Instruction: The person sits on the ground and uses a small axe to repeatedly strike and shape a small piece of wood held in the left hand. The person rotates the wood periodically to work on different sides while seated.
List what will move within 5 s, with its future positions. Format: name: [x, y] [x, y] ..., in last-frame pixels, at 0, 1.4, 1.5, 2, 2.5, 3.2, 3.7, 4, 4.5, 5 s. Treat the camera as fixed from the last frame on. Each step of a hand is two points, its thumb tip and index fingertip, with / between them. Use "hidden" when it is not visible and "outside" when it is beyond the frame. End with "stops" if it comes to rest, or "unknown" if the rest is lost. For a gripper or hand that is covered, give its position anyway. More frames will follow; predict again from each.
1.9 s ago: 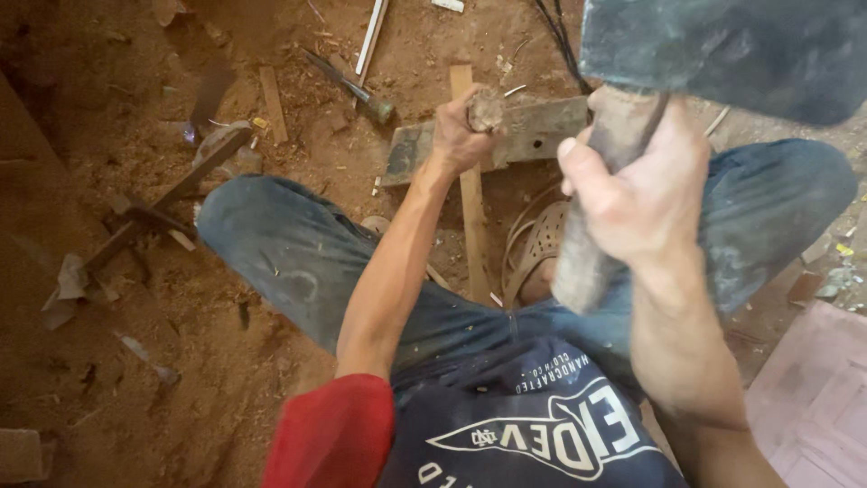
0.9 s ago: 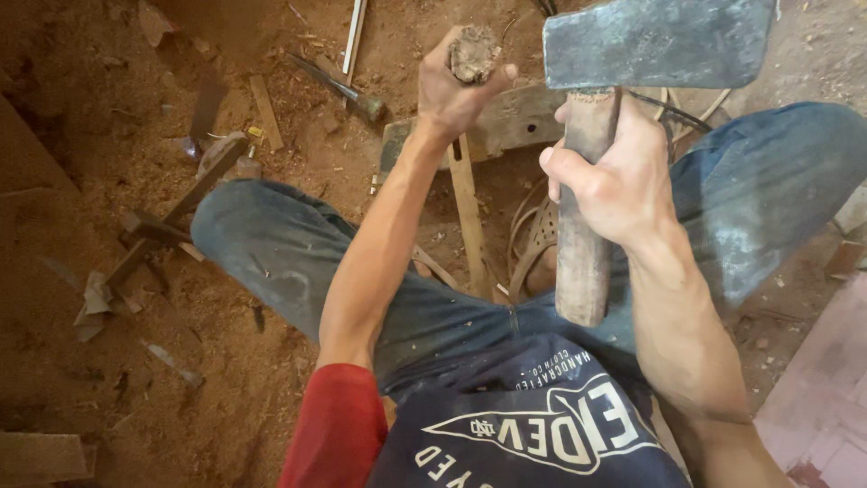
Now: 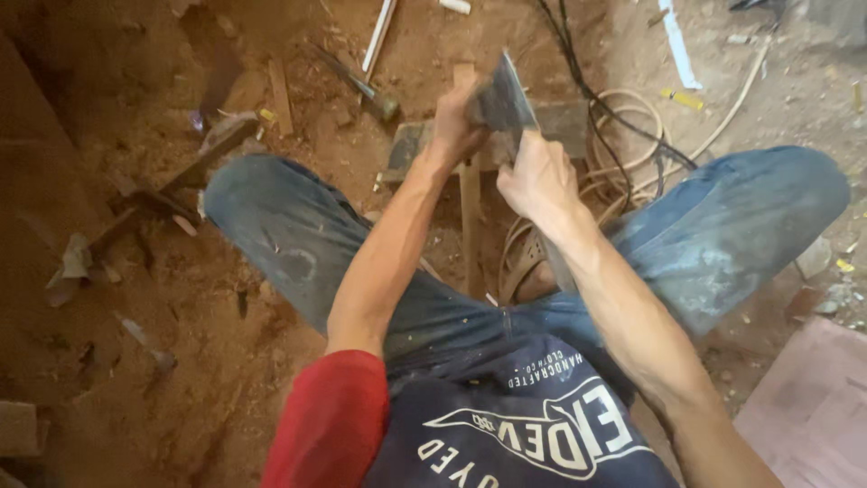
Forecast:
small axe with wooden handle: [526, 152] [621, 97] [617, 104] [542, 127] [524, 170] [548, 149] [567, 159] [582, 135] [567, 124] [553, 112]
chisel with frayed wooden handle: hidden [494, 83] [504, 87] [490, 126] [491, 123] [492, 120] [459, 69] [427, 81] [443, 88] [434, 94]
left hand: [500, 104]/[492, 82] [533, 94]/[511, 77] [533, 100]/[511, 81] [521, 131]/[507, 104] [497, 140]/[499, 124] [503, 141]/[502, 105] [484, 75]/[460, 55] [479, 69]/[430, 51] [483, 81]/[458, 65] [474, 82]/[456, 76]
right hand: [511, 158]/[527, 146] [565, 118]/[588, 85] [562, 129]/[581, 102] [519, 150]/[535, 116] [512, 177]/[517, 148] [522, 162]/[522, 121] [536, 162]/[549, 147] [547, 151]/[559, 133] [537, 146]/[545, 126] [519, 129]/[534, 108]

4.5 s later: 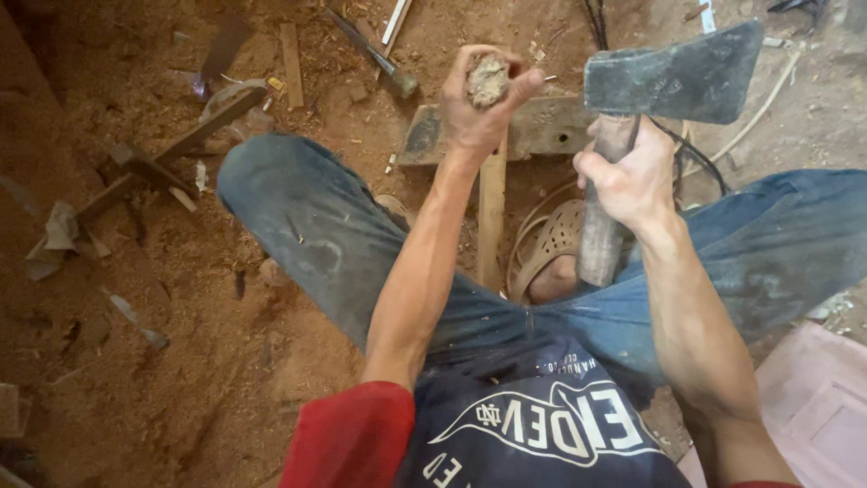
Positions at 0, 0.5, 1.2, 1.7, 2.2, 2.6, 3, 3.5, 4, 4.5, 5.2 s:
small axe with wooden handle: [620, 136] [617, 125] [541, 91] [564, 109] [583, 101] [543, 95] [519, 78] [502, 91] [488, 97] [532, 111] [548, 117]
chisel with frayed wooden handle: [488, 80] [476, 86] [470, 74] [485, 82] [471, 79] [466, 82] [464, 80] [436, 84] hidden hidden hidden
left hand: [535, 78]/[505, 57] [524, 78]/[502, 68] [499, 82]/[492, 64] [528, 82]/[505, 57] [514, 67]/[496, 67] [503, 80]/[489, 63] [496, 78]/[491, 75] [477, 80]/[469, 67] [483, 91]/[469, 67] [522, 74]/[517, 49] [532, 67]/[528, 51]
right hand: [584, 155]/[595, 135] [577, 139]/[595, 117] [505, 89]/[518, 37] [538, 126]/[557, 85] [547, 113]/[564, 73] [503, 110]/[509, 59] [491, 92]/[499, 45] [486, 106]/[499, 73] [473, 111]/[494, 79] [535, 121]/[542, 82] [539, 115]/[549, 98]

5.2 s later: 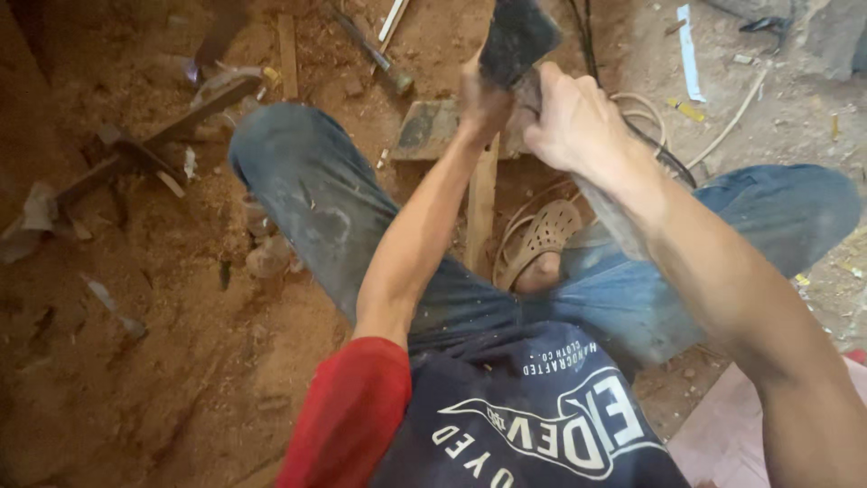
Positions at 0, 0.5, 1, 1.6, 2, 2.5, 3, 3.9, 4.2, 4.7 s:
small axe with wooden handle: [542, 106] [537, 99] [533, 95] [614, 147] [594, 133] [531, 97] [543, 129] [535, 146] [550, 127] [591, 154]
chisel with frayed wooden handle: hidden hidden hidden [484, 58] [487, 63] hidden hidden hidden [500, 102] [503, 85]
left hand: [521, 69]/[518, 54] [515, 69]/[516, 56] [497, 63]/[521, 71] [515, 57]/[502, 53] [520, 58]/[509, 65] [508, 66]/[504, 58] [524, 75]/[513, 56] [521, 90]/[517, 80] [525, 109]/[512, 88] [511, 68]/[506, 62]
right hand: [534, 103]/[543, 89] [527, 107]/[541, 73] [517, 101]/[532, 77] [582, 160]/[593, 140] [560, 143]/[572, 132] [509, 105]/[523, 77] [531, 136]/[547, 108] [520, 151]/[531, 122] [524, 139]/[527, 123] [557, 159]/[567, 138]

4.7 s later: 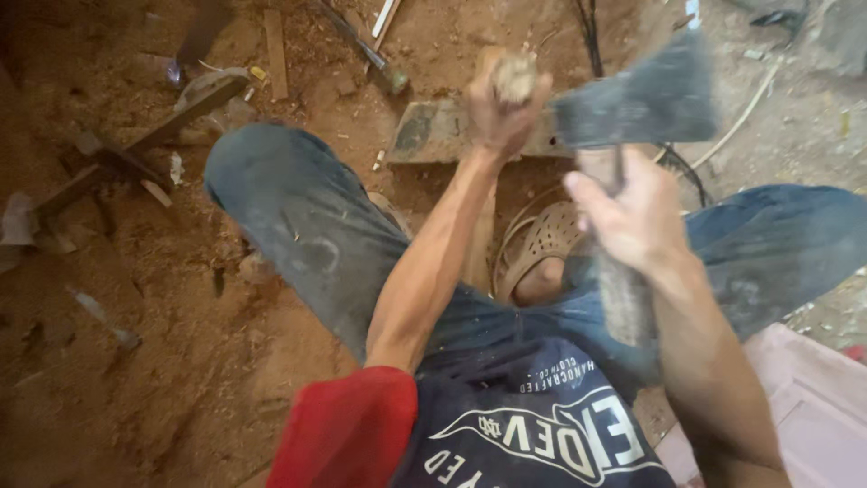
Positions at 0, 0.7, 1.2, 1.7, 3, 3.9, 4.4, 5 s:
small axe with wooden handle: [610, 165] [611, 149] [546, 126] [598, 133] [629, 147] [536, 136] [584, 126] [662, 114]
chisel with frayed wooden handle: [513, 79] [486, 75] [493, 84] [500, 94] [493, 53] [487, 127] [496, 91] [499, 78]
left hand: [523, 61]/[517, 54] [519, 70]/[510, 71] [512, 93]/[508, 67] [528, 106]/[518, 99] [542, 62]/[526, 65] [475, 94]/[490, 86] [525, 97]/[517, 77] [526, 89]/[516, 84]
right hand: [573, 171]/[584, 146] [576, 161]/[587, 146] [524, 142]/[543, 95] [566, 159]/[590, 115] [589, 154]/[600, 149] [517, 143]/[532, 107] [555, 140]/[578, 115] [589, 118]/[604, 110]

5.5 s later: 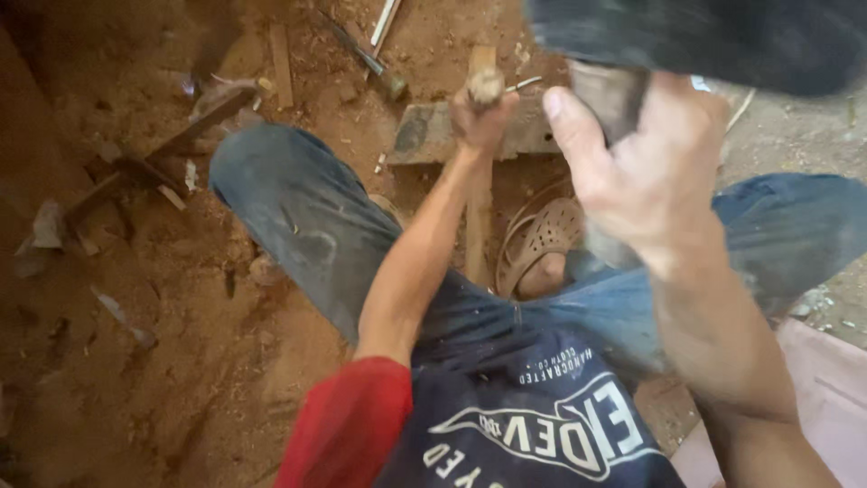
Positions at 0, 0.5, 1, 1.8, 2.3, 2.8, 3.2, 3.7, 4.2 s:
small axe with wooden handle: [623, 100] [569, 133] [627, 141] [505, 70] [535, 85] [532, 112] [569, 112] [621, 95] [617, 76]
chisel with frayed wooden handle: [485, 85] [488, 62] [484, 66] [459, 57] [474, 62] [490, 67] [503, 72] [496, 81] [494, 64]
left hand: [511, 105]/[505, 101] [523, 66]/[511, 65] [526, 58]/[510, 70] [495, 79]/[500, 61] [516, 67]/[506, 32] [528, 64]/[523, 51] [523, 95]/[516, 81] [522, 87]/[511, 74] [527, 78]/[514, 66]
right hand: [554, 117]/[573, 90] [539, 155]/[559, 128] [585, 152]/[595, 150] [481, 86]/[500, 42] [526, 100]/[539, 70] [521, 121]/[528, 89] [524, 122]/[546, 123] [539, 104]/[551, 102] [545, 82]/[556, 92]

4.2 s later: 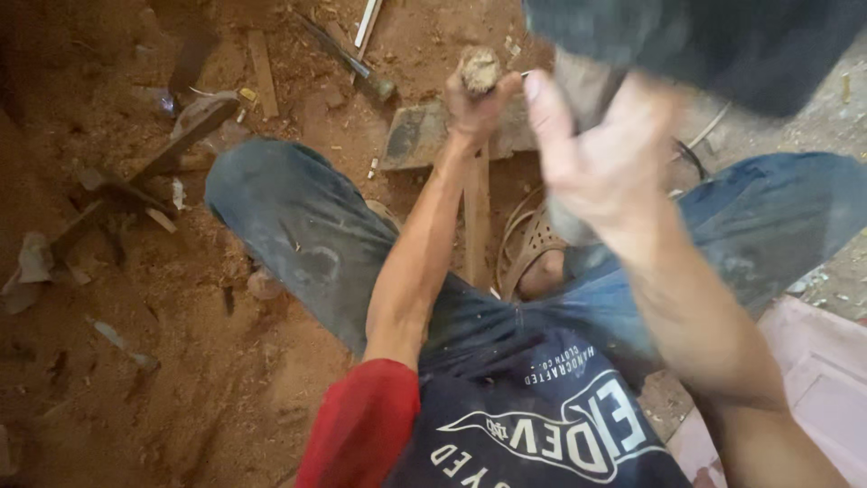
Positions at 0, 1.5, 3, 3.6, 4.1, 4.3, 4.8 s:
small axe with wooden handle: [603, 88] [505, 161] [568, 105] [550, 76] [530, 116] [507, 138] [595, 111]
chisel with frayed wooden handle: [480, 70] hidden [465, 80] [471, 55] [477, 81] stops
left hand: [513, 83]/[499, 72] [509, 104]/[497, 88] [497, 68]/[488, 72] [500, 81]/[480, 64] [507, 88]/[490, 63] [500, 85]/[490, 66] [503, 71]/[492, 75]
right hand: [530, 97]/[542, 105] [485, 164]/[503, 141] [532, 129]/[547, 116] [486, 114]/[502, 68] [502, 126]/[519, 100] [493, 157]/[509, 133] [549, 129]/[562, 120]

